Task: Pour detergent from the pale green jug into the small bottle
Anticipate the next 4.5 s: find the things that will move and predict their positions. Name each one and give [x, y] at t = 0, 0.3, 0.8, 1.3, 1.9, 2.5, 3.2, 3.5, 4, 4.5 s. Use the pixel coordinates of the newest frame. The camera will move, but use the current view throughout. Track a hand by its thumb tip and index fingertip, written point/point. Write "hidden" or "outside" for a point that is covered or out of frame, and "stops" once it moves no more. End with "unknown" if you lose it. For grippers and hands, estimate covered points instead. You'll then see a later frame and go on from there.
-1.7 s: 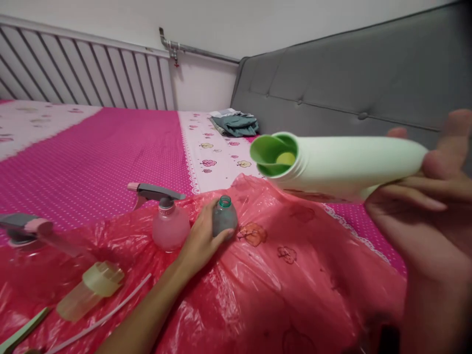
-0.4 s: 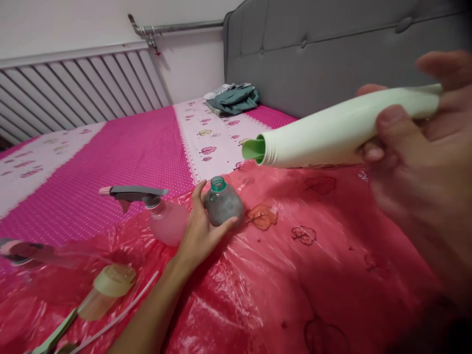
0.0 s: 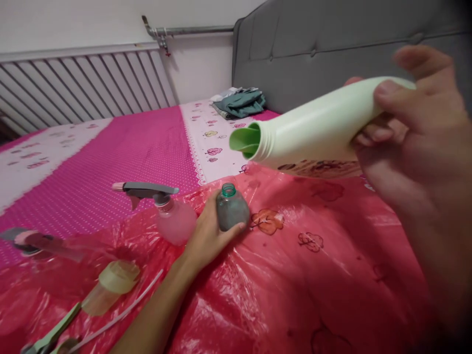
pale green detergent jug: [330, 128] [339, 140] [373, 134] [355, 134] [355, 130] [353, 127] [354, 122] [355, 121] stops
right hand: [370, 90]/[388, 46] [354, 119]/[380, 59] [352, 126]/[367, 74] [339, 133]/[345, 90] [334, 134]/[339, 97] [391, 96]/[346, 93] [363, 103]/[338, 97] [366, 110]/[341, 107] [333, 139]/[332, 116] [343, 138]/[333, 116]

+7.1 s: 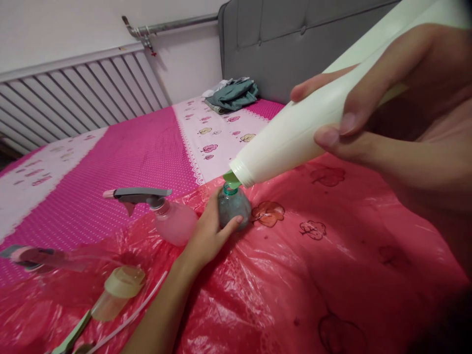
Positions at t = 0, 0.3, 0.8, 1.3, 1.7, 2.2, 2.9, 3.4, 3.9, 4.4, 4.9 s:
right hand: [336, 112]/[332, 111] [316, 138]/[353, 121] [316, 136]/[360, 115] unknown

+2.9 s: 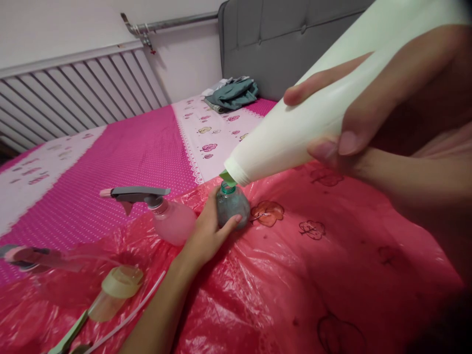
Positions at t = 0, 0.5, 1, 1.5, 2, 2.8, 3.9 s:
pale green detergent jug: [338, 89] [335, 88] [338, 92] [341, 97] [347, 98] [348, 93] [346, 88]
right hand: [318, 154]/[344, 129] [313, 158]/[317, 130] [322, 145]/[360, 123] [314, 134]/[348, 123] [328, 130]/[325, 121] [311, 139]/[318, 131] [329, 135]/[319, 125]

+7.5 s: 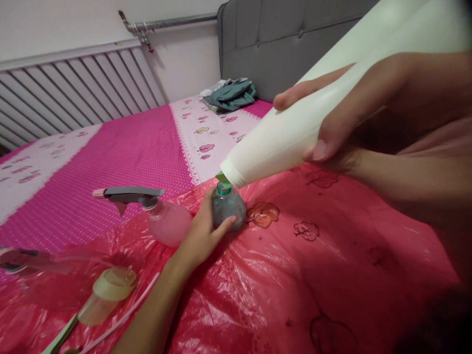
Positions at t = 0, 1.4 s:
right hand: [338, 137]/[308, 136] [321, 140]/[310, 134]

